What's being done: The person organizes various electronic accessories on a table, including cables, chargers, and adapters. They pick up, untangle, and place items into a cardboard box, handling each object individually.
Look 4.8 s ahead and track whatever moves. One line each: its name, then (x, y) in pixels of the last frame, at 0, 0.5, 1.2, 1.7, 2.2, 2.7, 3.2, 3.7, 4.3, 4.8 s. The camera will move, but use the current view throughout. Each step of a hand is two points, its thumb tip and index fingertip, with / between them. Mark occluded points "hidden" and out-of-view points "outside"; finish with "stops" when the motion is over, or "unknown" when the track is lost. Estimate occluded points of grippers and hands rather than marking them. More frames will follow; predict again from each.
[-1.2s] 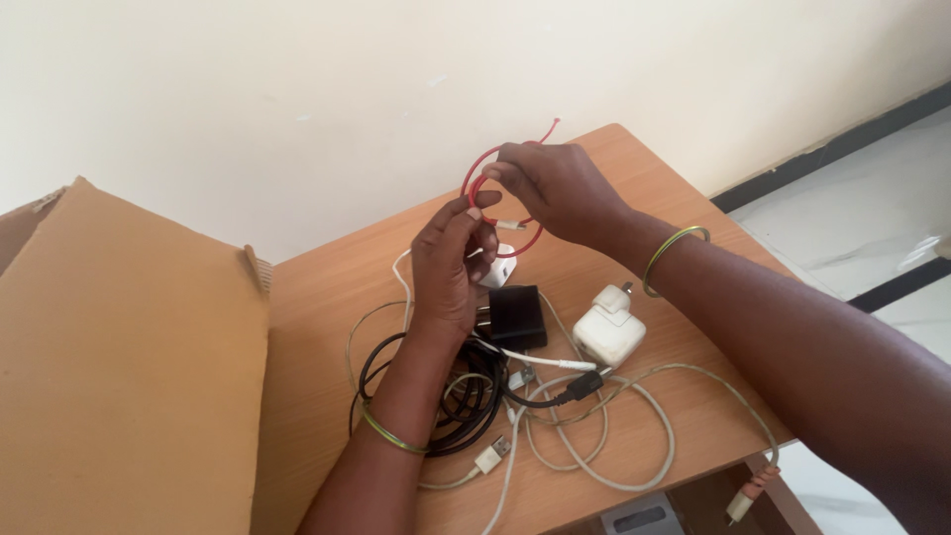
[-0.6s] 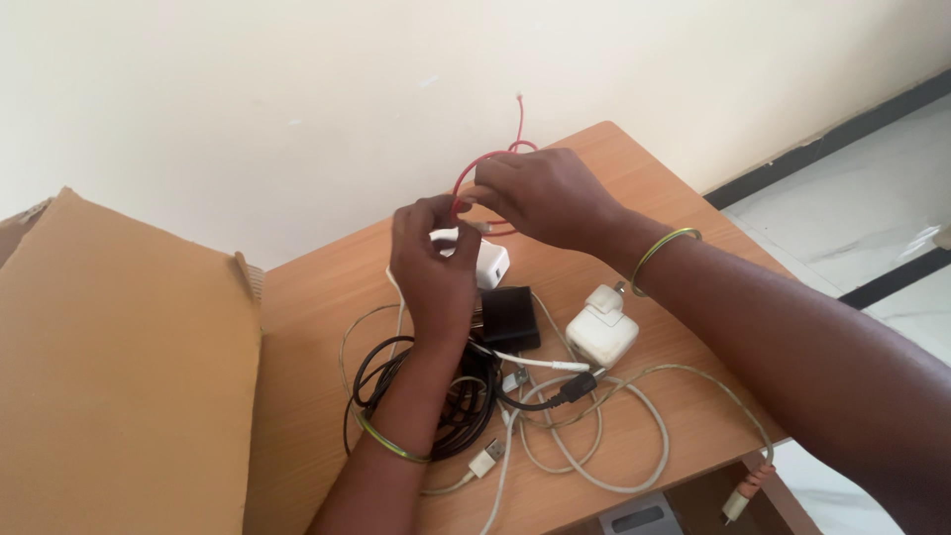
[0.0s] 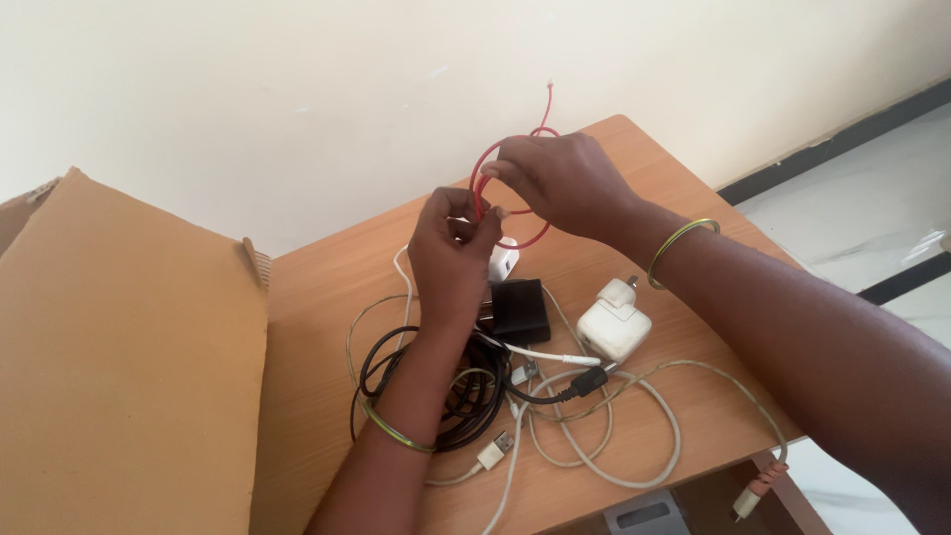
red USB cable: (505, 193) (499, 202) (507, 249) (459, 197) (452, 197) (450, 223) (471, 191) (441, 205) (398, 217) (447, 199)
left hand: (498, 214)/(483, 210) (482, 220)/(490, 215) (459, 187)/(500, 210) (368, 182)/(417, 157) (362, 187)/(405, 154) (368, 184)/(378, 152) (484, 214)/(488, 177) (445, 213)/(446, 166) (413, 193)/(407, 213) (478, 204)/(458, 214)
right hand: (493, 170)/(513, 172) (487, 191)/(509, 193) (489, 181)/(502, 180) (522, 146)/(528, 133) (530, 159)/(511, 150) (506, 231)/(485, 224) (512, 238)/(517, 235) (507, 217)/(498, 220) (480, 271)/(446, 251) (492, 234)/(474, 228)

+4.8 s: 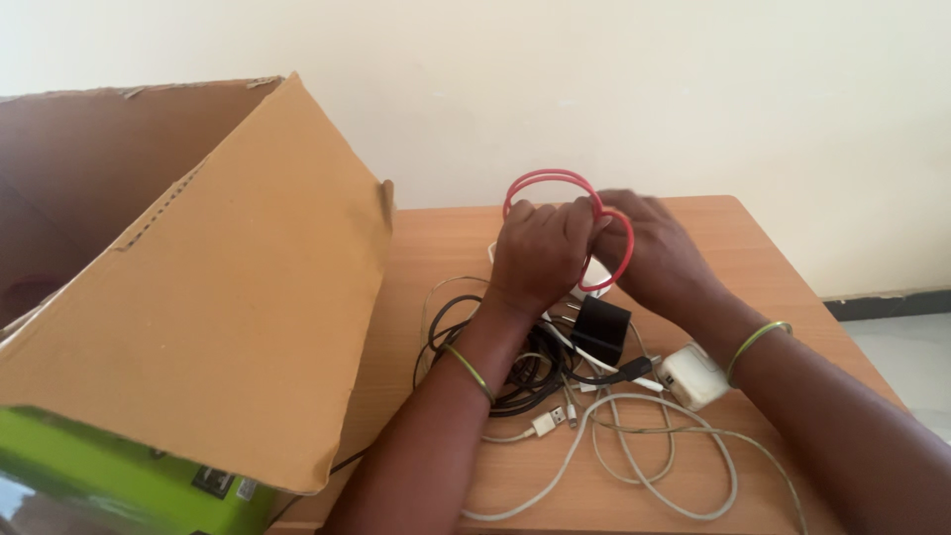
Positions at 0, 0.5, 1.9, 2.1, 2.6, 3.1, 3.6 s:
red USB cable: (572, 201) (591, 193) (606, 228) (629, 220) (636, 226) (631, 232) (611, 240)
left hand: (604, 214)/(580, 217) (608, 232)/(584, 230) (614, 237)/(621, 237) (607, 212)/(607, 236) (590, 173)/(594, 220) (590, 186)/(616, 215) (586, 190)/(609, 225)
right hand: (595, 246)/(582, 235) (728, 151)/(712, 140) (621, 250)/(608, 210) (630, 211)/(621, 217) (659, 178)/(635, 230) (643, 189)/(620, 199) (635, 221)/(605, 197)

